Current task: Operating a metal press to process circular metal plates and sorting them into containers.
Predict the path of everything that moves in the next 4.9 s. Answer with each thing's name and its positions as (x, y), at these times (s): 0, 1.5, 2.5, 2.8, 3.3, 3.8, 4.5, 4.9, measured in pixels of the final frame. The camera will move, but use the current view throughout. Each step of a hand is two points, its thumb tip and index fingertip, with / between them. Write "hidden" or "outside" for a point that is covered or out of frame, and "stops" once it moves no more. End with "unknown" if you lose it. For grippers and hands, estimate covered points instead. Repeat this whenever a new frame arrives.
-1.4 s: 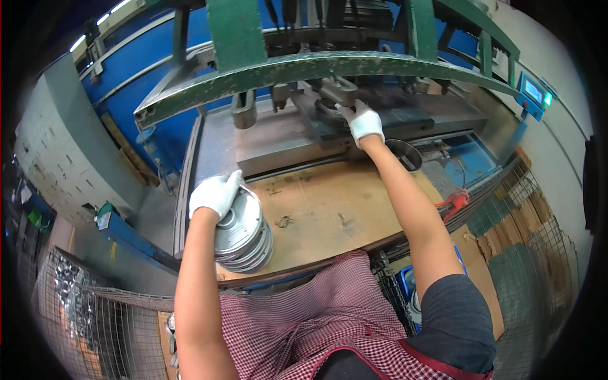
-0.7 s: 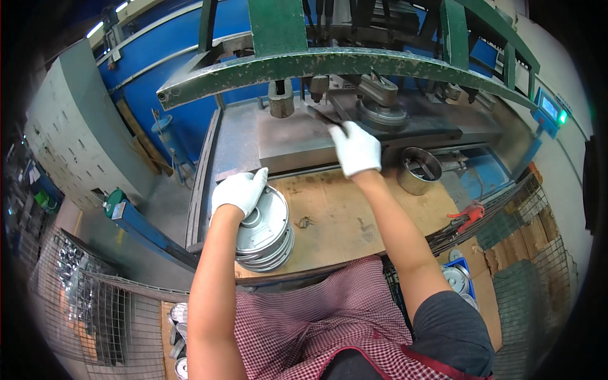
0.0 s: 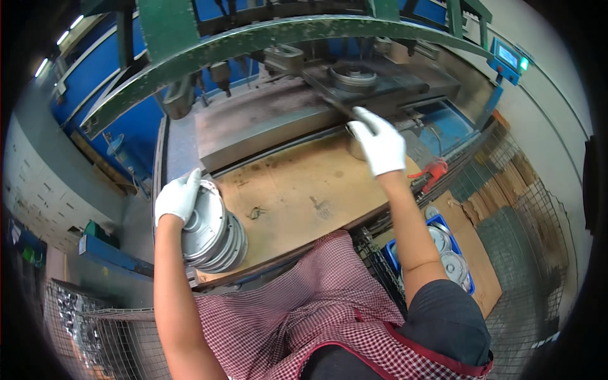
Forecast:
dark-handled brush: (331, 98) (371, 134) stops
small stack of round metal plates: hidden (444, 270) (449, 330) (449, 330) hidden hidden hidden hidden
small stack of round metal plates: hidden (423, 296) (423, 296) (423, 296) (423, 296) (440, 262) (445, 342) (445, 342)
left hand: (197, 171)/(195, 179) (170, 161)/(165, 182) (153, 164)/(152, 167) (145, 167)/(149, 162) (145, 170)/(151, 159) (156, 171)/(156, 172) (150, 170)/(154, 162) (165, 170)/(163, 184)
right hand: (355, 126)/(360, 111) (450, 279)/(446, 272) (408, 314)/(411, 318) (426, 306)/(424, 312) (458, 282)/(453, 281) (442, 270)/(441, 270) (401, 274)/(395, 281) (417, 269)/(416, 268)

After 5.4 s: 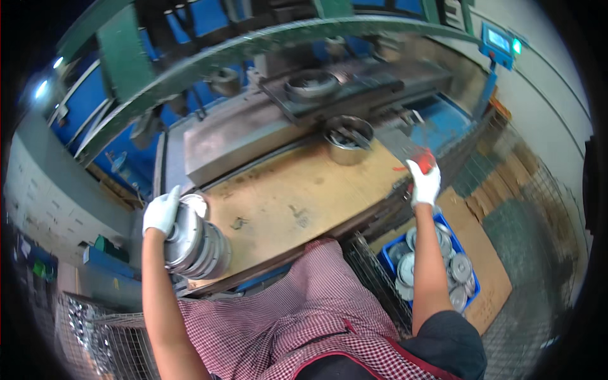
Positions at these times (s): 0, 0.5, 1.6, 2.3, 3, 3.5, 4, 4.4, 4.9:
red air blow gun: (424, 161) (322, 98) (425, 165) stops
round metal plate: (312, 84) (312, 84) (312, 84) (235, 132) (277, 217) stops
round metal plate: (180, 235) (180, 235) (180, 235) (177, 232) (174, 192) (210, 125) stops
left hand: (176, 188)/(173, 200) (182, 186)/(183, 203) (183, 187)/(186, 204) (172, 179)/(173, 191) (199, 211)/(190, 206) (217, 134)/(211, 134) (220, 134)/(214, 134) (220, 133)/(214, 132) (238, 148)/(227, 143)
right hand: (408, 160)/(422, 153) (316, 111)/(334, 106) (380, 140)/(392, 128) (227, 148)/(235, 138) (358, 176)/(365, 166) (378, 163)/(387, 166) (379, 163)/(386, 167) (379, 161)/(386, 166) (402, 161)/(418, 146)

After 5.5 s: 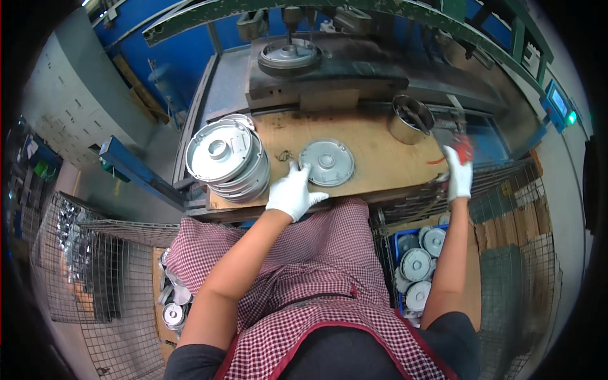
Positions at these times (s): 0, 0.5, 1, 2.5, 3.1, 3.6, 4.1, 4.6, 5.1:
red air blow gun: (463, 150) (358, 164) (381, 185) (471, 172) stops
left hand: (323, 195)/(306, 167) (326, 189)/(305, 175) (325, 190)/(306, 176) (318, 206)/(307, 179) (324, 213)/(313, 198) (234, 147)/(225, 144) (246, 106)/(234, 117) (243, 108)/(233, 123) (240, 108)/(230, 122)
right hand: (446, 148)/(446, 150) (352, 178)/(366, 169) (372, 201)/(391, 188) (433, 311)/(430, 307) (449, 217)/(449, 219) (435, 153)/(440, 160) (436, 153)/(439, 161) (436, 155)/(439, 163) (418, 131)/(427, 123)

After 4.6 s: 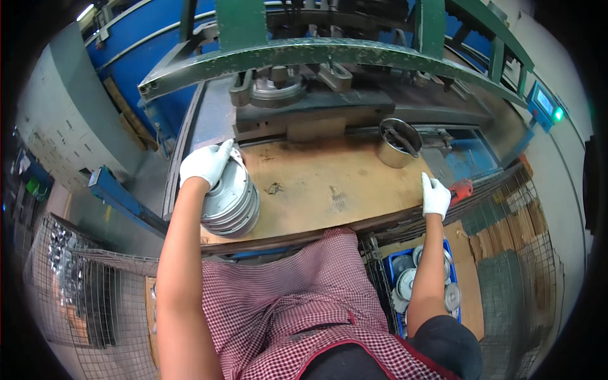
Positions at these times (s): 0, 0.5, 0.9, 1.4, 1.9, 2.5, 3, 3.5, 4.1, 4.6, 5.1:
dark-handled brush: (402, 142) (402, 142) (398, 136) (403, 114) (366, 69) (412, 145) stops
small stack of round metal plates: (412, 284) (412, 284) (412, 284) (412, 284) (412, 284) (412, 284) (412, 284) (412, 284) (409, 281) (405, 290) (426, 329)
left hand: (231, 142)/(221, 156) (227, 142)/(218, 155) (227, 141)/(219, 155) (228, 143)/(218, 157) (226, 144)/(218, 156) (218, 141)/(208, 149) (199, 137)/(193, 142) (191, 136)/(186, 137) (191, 136)/(185, 137) (194, 134)/(187, 142) (194, 133)/(186, 136)
right hand: (425, 176)/(429, 183) (406, 154)/(415, 144) (401, 137)/(408, 131) (414, 132)/(421, 126) (371, 74)/(376, 70) (421, 163)/(437, 151) (399, 293)/(392, 291) (402, 293)/(393, 298) (409, 289)/(402, 291) (408, 296)/(405, 294) (432, 337)/(426, 330)

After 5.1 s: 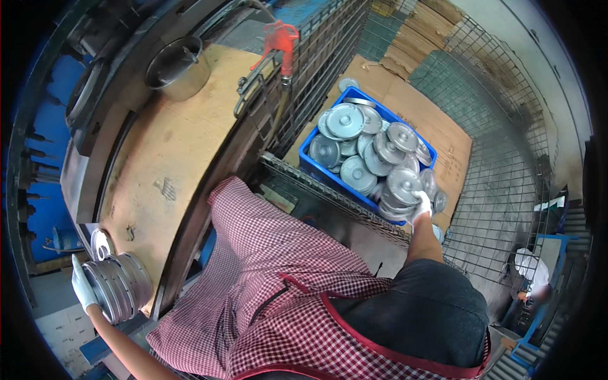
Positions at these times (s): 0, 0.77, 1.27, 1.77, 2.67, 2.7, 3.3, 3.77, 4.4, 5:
dark-handled brush: (185, 58) (185, 58) (185, 58) (185, 58) (185, 58) (185, 58) (164, 21) (99, 41) (55, 103) (42, 173)
small stack of round metal plates: (402, 190) (436, 225) (436, 225) hidden hidden hidden hidden hidden hidden hidden
left hand: (73, 258)/(77, 259) (72, 261)/(73, 259) (72, 264)/(74, 264) (76, 262)/(88, 273) (77, 257)/(84, 261) (77, 256)/(84, 261) (80, 253)/(92, 261) (82, 253)/(89, 253) stops
right hand: (415, 192)/(405, 187) (396, 160)/(390, 169) (391, 148)/(387, 152) (396, 155)/(386, 150) (352, 102)/(353, 99) (317, 90)/(323, 87) (181, 26)/(202, 16) (109, 41)/(126, 30) (59, 101)/(65, 86) (39, 180)/(52, 158)

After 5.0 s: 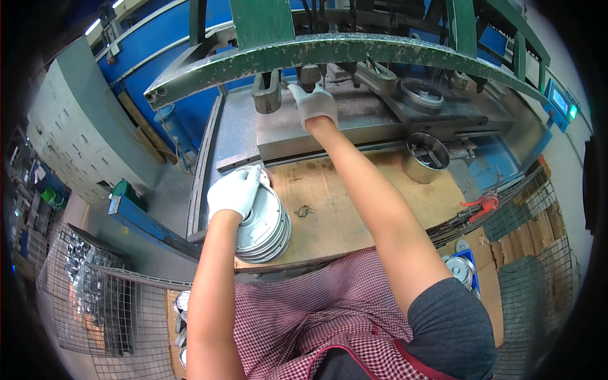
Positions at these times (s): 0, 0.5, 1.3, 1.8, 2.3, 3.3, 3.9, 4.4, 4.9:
dark-handled brush: (288, 84) (400, 138) (433, 160) stops
red air blow gun: (486, 203) (486, 203) (486, 203) (486, 203) (486, 203) (486, 203) (484, 201) (451, 113) (422, 98)
right hand: (290, 85)/(307, 90) (413, 154)/(416, 148) (450, 182)/(461, 177) (451, 189)/(453, 195) unknown

